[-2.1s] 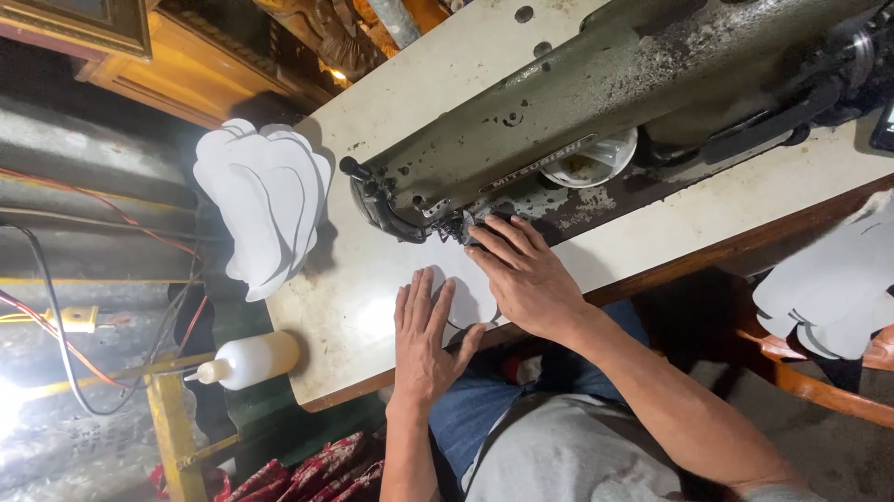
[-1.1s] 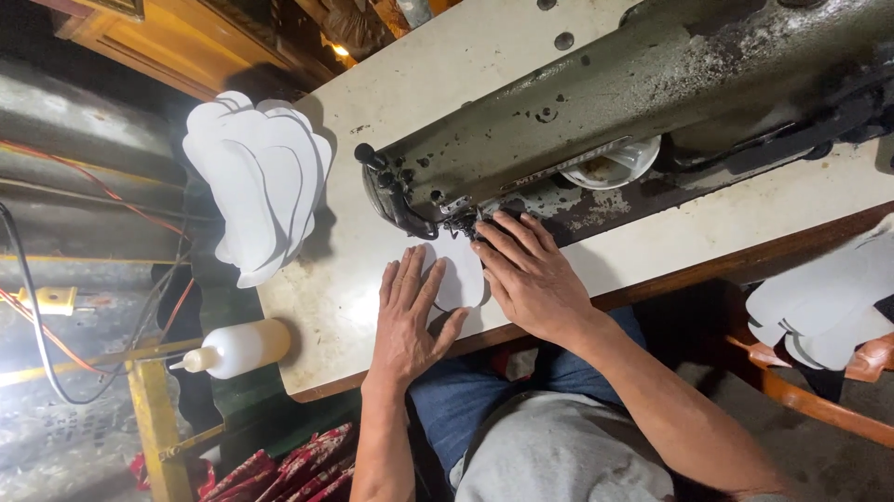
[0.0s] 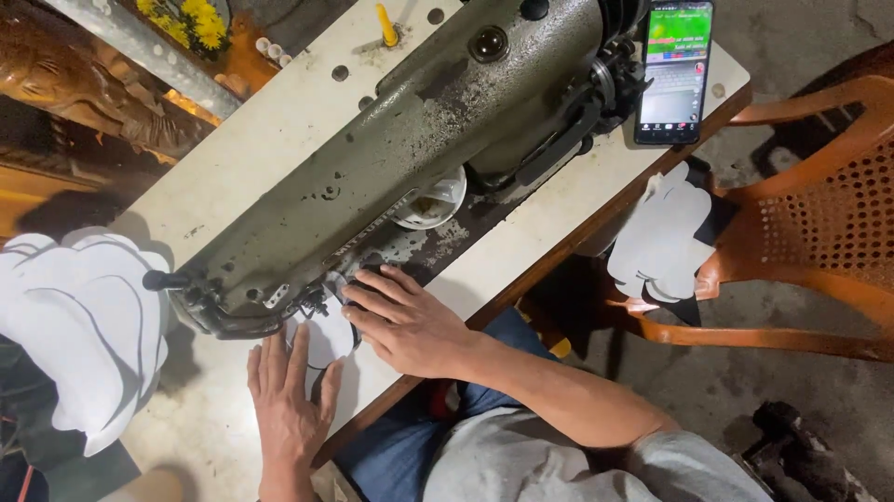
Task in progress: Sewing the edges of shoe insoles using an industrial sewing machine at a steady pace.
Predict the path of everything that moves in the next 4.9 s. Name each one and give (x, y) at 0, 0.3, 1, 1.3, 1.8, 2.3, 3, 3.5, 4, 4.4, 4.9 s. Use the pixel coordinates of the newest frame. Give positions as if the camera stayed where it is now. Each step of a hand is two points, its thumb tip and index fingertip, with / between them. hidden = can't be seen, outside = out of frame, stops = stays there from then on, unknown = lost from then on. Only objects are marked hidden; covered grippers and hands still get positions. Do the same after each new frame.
white shoe insole: (326, 332) (322, 325) (322, 325) (319, 321) (245, 216) (232, 229) (125, 260) (57, 338) stops
plastic oil squeeze bottle: (147, 489) (147, 489) (147, 489) (147, 489) (147, 489) (147, 489) (147, 489) (147, 489) outside (189, 466) (299, 380)
left hand: (338, 366)/(305, 328) (333, 362)/(302, 325) (326, 351)/(299, 319) (316, 343)/(292, 314) (290, 318)/(262, 294) (264, 310)/(229, 289) (137, 348)/(92, 336) outside (154, 498)/outside (232, 455)/(147, 482) (323, 402)/(257, 382)
right hand: (364, 338)/(345, 312) (366, 339)/(347, 312) (362, 336)/(341, 320) (360, 336)/(341, 322) (351, 346)/(337, 326) (350, 344)/(337, 325) (351, 346)/(338, 329) (354, 346)/(340, 330) (353, 347)/(343, 331) (354, 343)/(344, 326) (364, 339)/(350, 322)

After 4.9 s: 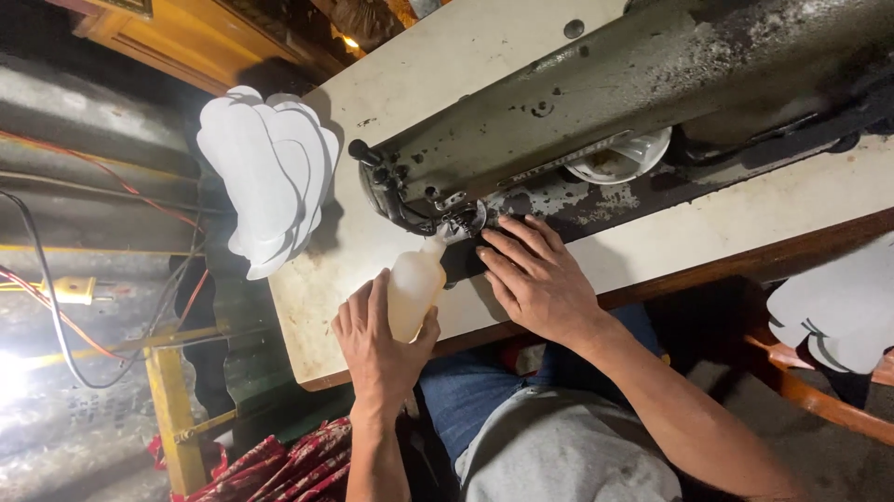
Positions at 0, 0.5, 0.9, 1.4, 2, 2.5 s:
plastic oil squeeze bottle: (415, 286) (417, 272) (413, 271) (410, 270) (415, 270) (363, 321)
left hand: (431, 313)/(385, 273) (427, 299)/(395, 253) (418, 295)/(393, 247) (415, 291)/(389, 243) (424, 293)/(392, 248) (379, 341)/(343, 313)

